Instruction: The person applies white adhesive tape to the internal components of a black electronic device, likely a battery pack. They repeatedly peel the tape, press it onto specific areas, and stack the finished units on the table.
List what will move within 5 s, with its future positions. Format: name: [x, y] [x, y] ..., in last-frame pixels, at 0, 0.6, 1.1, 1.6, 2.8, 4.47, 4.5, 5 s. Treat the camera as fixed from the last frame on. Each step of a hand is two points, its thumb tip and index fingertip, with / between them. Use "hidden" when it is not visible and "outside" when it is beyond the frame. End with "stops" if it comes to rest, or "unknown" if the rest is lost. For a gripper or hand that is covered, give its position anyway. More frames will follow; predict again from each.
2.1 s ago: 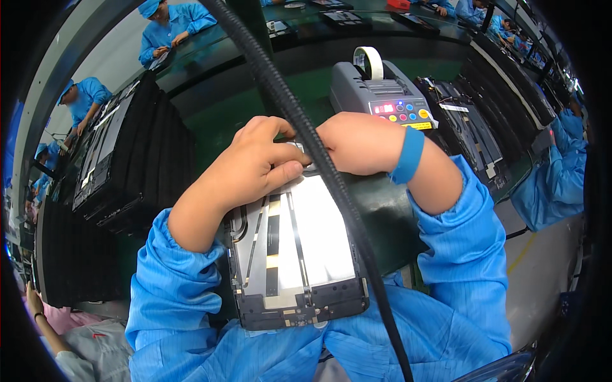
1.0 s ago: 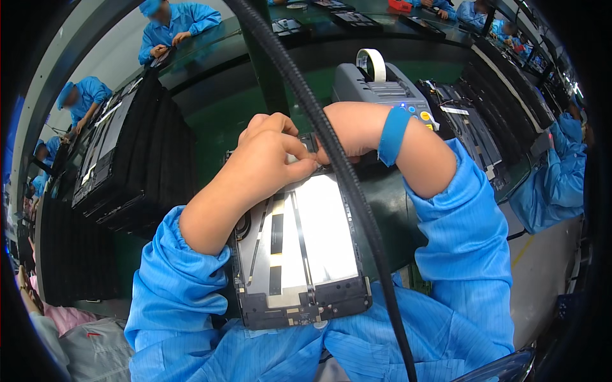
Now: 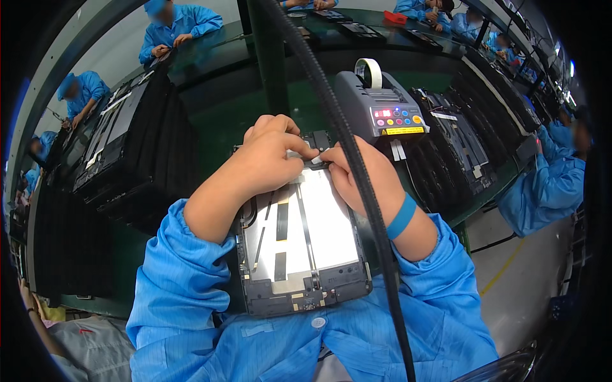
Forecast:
black tablet frame with silver panel: [299, 232] [299, 232] [299, 232] [297, 230] [93, 116] [93, 142] stops
white tape strip: [395, 150] [395, 150] [395, 150] [395, 150] hidden [285, 245] [283, 242] [282, 208]
white tape strip: [401, 150] [401, 150] [401, 150] [401, 150] hidden hidden hidden [295, 189]
left hand: [293, 162]/[308, 154] [307, 159]/[304, 153] [301, 155]/[307, 152] [292, 166]/[307, 148] [37, 135]/[84, 97] [294, 253]/[289, 235] [289, 254]/[283, 239] [257, 238]/[252, 219]
right hand: [334, 162]/[329, 161] [333, 168]/[323, 161] [332, 176]/[321, 169] [349, 171]/[339, 151] [109, 99]/[137, 75] [297, 251]/[300, 248] [295, 252]/[299, 248] [283, 210]/[284, 201]

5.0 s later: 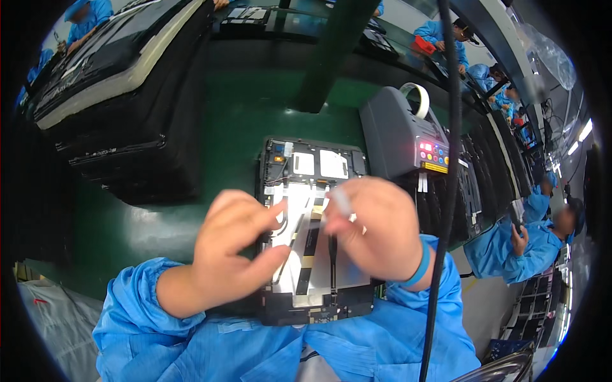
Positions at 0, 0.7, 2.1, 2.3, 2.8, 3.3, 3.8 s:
white tape strip: [325, 220] [269, 144] [293, 173] [293, 167] [288, 161] stops
white tape strip: [341, 201] [282, 125] [306, 142] [303, 140] [310, 121] [334, 180] [359, 247]
left hand: [282, 245]/[284, 223] [259, 203]/[267, 186] [264, 199]/[277, 181] [263, 199]/[277, 180] [263, 198]/[277, 180] [281, 234]/[278, 204] [352, 265]/[361, 240]
right hand: [325, 222]/[331, 212] [288, 165]/[285, 143] [298, 157]/[303, 165] [298, 156]/[307, 162] [310, 155]/[302, 143] [307, 231]/[291, 208] [374, 252]/[377, 247]

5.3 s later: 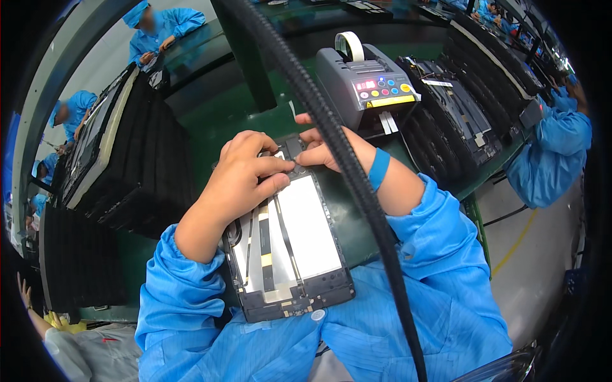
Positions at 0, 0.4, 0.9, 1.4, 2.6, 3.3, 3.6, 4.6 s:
black tablet frame with silver panel: [285, 234] [285, 234] [285, 234] [285, 234] [67, 128] [78, 146] stops
white tape strip: [293, 109] [296, 177] [294, 169] [298, 167] hidden hidden hidden hidden
left hand: [282, 181]/[287, 168] [279, 172]/[284, 165] [285, 174]/[284, 166] [288, 173]/[285, 164] [18, 160]/[53, 122] [75, 223]/[81, 208] [220, 252]/[218, 245] [248, 225]/[246, 232]
right hand: [298, 161]/[296, 123] [299, 166]/[307, 165] [298, 161]/[311, 162] [298, 156]/[310, 163] [92, 93]/[108, 106] unknown

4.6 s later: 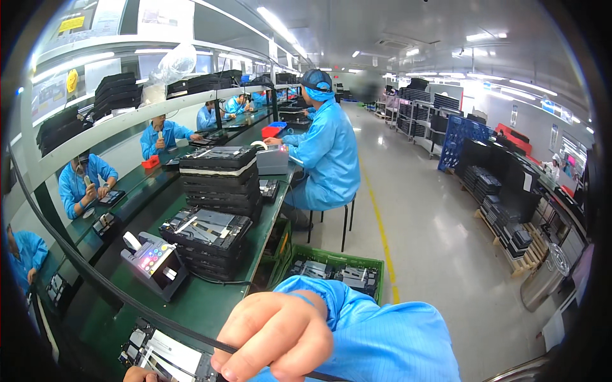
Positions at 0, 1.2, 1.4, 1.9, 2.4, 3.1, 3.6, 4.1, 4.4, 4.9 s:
black tablet frame with silver panel: [167, 358] [167, 358] [167, 358] [172, 366] [158, 364] [144, 376] stops
white tape strip: hidden hidden hidden hidden [184, 268] [202, 367] [189, 355] [142, 342] [136, 350] [147, 346]
white tape strip: hidden hidden hidden hidden [185, 264] [168, 313] [158, 360] [120, 341] [115, 347] [123, 344]
left hand: [154, 373]/[158, 379] [133, 368]/[132, 369] [130, 364]/[127, 361] [135, 372]/[127, 363] [134, 370]/[122, 361] [180, 378]/[162, 369] [159, 377]/[151, 371] [141, 381]/[136, 372] [144, 381]/[141, 373] [144, 379]/[139, 362]
right hand: outside/[263, 372] [191, 368]/[188, 362] [187, 348]/[180, 337] [200, 335]/[186, 322] [192, 268]/[193, 273] [175, 373]/[174, 370] [160, 364]/[153, 360] [142, 356]/[127, 347] [133, 355]/[122, 350] [132, 350]/[128, 348]

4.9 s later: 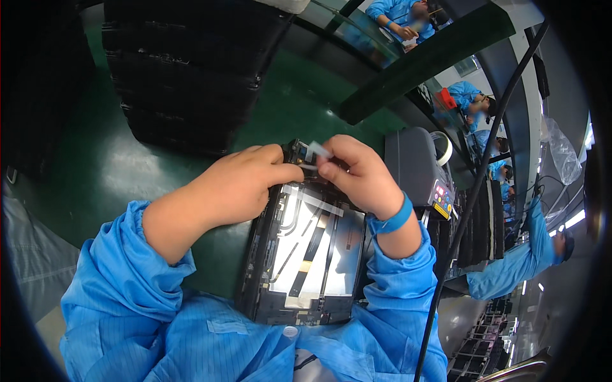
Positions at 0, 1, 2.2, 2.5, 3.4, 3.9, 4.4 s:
white tape strip: [307, 167] [303, 200] [294, 219] [313, 212] [306, 172] [309, 168] [312, 162]
white tape strip: [320, 151] [302, 181] [328, 181] [339, 186] [313, 149] [314, 164] [319, 168]
left hand: [265, 184]/[295, 178] [291, 199]/[295, 180] [293, 214]/[294, 179] [294, 213]/[294, 180] [291, 206]/[294, 182] [287, 207]/[295, 178] [284, 209]/[300, 178]
right hand: [317, 171]/[319, 161] [305, 196]/[297, 205] [310, 211]/[311, 194] [330, 198]/[320, 200] [312, 164]/[317, 169] [323, 178]/[309, 168] [330, 192]/[314, 160]

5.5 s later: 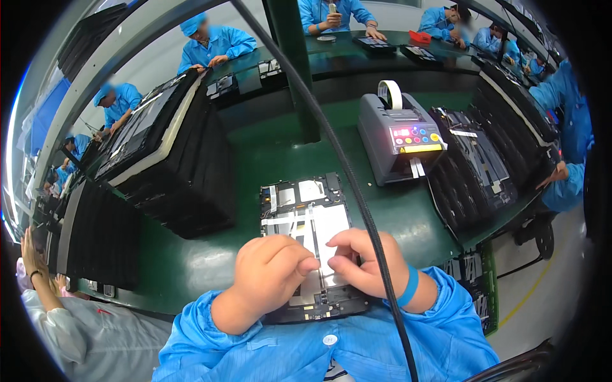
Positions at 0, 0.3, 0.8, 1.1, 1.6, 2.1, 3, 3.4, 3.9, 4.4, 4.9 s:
white tape strip: [347, 197] [367, 198] [335, 161] [325, 158] [329, 158] [325, 158] [333, 154] [341, 193] [335, 199] [335, 197] [337, 194]
left hand: [318, 265]/[308, 258] [334, 209]/[333, 191] [320, 196]/[316, 195] [323, 199]/[324, 194] [323, 210]/[333, 195] [317, 212]/[323, 192] [322, 217]/[321, 197] [324, 215]/[329, 194] [322, 210]/[330, 192] [326, 201]/[325, 199] [325, 197]/[327, 195]
right hand: [330, 260]/[329, 254] [375, 203]/[371, 206] [339, 187]/[344, 169] [327, 191]/[334, 164] [325, 194]/[329, 167] [325, 194]/[329, 167] [334, 184]/[338, 165] [347, 191]/[351, 194] [339, 194]/[348, 197] [340, 194]/[347, 197] [340, 188]/[346, 195]

